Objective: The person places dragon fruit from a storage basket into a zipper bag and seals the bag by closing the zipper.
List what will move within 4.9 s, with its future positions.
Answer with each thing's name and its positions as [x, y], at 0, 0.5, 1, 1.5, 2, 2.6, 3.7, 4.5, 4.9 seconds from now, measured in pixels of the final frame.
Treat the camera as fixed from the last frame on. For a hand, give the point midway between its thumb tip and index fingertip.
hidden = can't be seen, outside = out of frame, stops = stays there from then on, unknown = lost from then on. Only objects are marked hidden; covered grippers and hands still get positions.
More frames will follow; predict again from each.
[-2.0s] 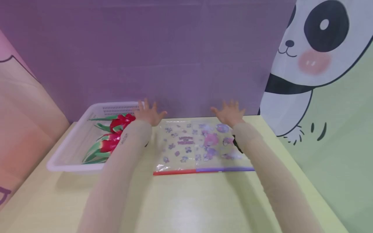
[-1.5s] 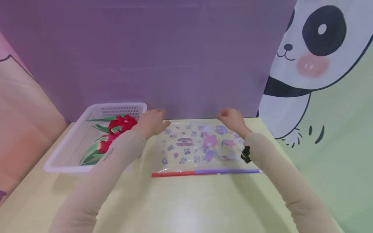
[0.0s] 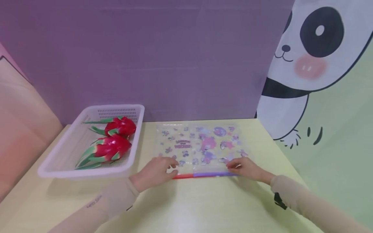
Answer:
clear printed bag with purple zipper: [220, 149] [220, 149] [220, 148] [220, 148] [220, 147] [216, 143] [201, 143] [203, 132] [203, 132]
left hand: [179, 169] [180, 174] [180, 175] [181, 175] [182, 172] [186, 155] [190, 132] [176, 136] [180, 136]
right hand: [229, 169] [228, 174] [226, 174] [227, 172] [229, 167] [218, 154] [205, 133] [232, 122] [224, 121]

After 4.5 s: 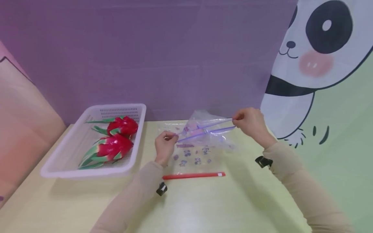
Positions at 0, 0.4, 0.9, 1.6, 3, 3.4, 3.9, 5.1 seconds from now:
clear printed bag with purple zipper: [205, 131] [205, 132] [207, 138] [209, 141] stops
left hand: [178, 135] [182, 136] [189, 142] [190, 148] [128, 149] [113, 143] [115, 147] [116, 147]
right hand: [234, 121] [227, 120] [216, 121] [215, 124] stops

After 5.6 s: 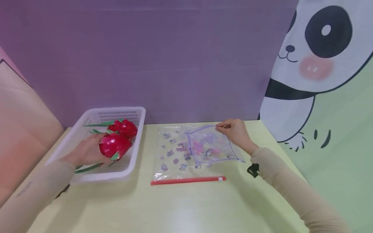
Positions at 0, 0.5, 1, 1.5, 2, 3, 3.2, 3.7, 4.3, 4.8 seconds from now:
red dragon fruit with green leaves: [114, 146] [114, 141] [121, 136] [140, 136] [158, 140] [183, 149] [186, 150] [191, 151] [197, 155] [193, 147]
left hand: [113, 148] [115, 143] [120, 138] [139, 140] [156, 143] [180, 150] [183, 150] [188, 151] [195, 154] [191, 144]
right hand: [217, 128] [215, 128] [216, 128] [214, 128] [213, 128] [208, 129] [207, 129] [202, 131] [196, 130] [195, 128]

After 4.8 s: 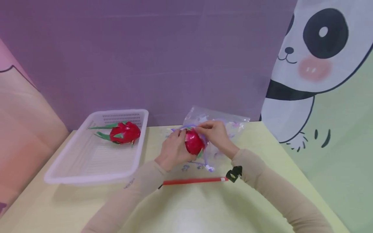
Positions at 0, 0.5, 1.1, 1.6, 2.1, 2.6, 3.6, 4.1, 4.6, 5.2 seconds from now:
clear printed bag with purple zipper: [213, 137] [215, 134] [206, 146] [206, 148] [199, 150] [202, 150] [205, 149] [205, 150] [202, 134] [200, 118]
red dragon fruit with green leaves: [194, 144] [199, 149] [197, 154] [196, 156] [203, 158] [203, 158] [203, 158] [203, 158] [206, 141] [199, 128]
left hand: [192, 144] [199, 148] [199, 154] [199, 155] [183, 140] [190, 150] [189, 139] [186, 139] [180, 123] [171, 100]
right hand: [196, 128] [192, 127] [199, 123] [199, 124] [200, 126] [204, 125] [220, 129] [222, 167] [226, 138] [230, 102]

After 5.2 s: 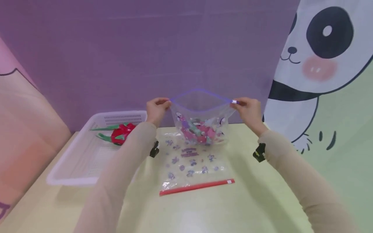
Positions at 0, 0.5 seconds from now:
right hand: [232, 103] [230, 94]

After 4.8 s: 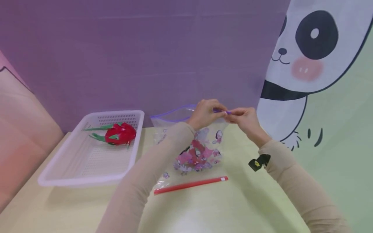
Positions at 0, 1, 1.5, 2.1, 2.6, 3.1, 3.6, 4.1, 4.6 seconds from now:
left hand: [228, 113] [221, 114] [215, 114] [209, 115] [204, 115] [199, 115] [196, 115] [193, 116] [189, 116]

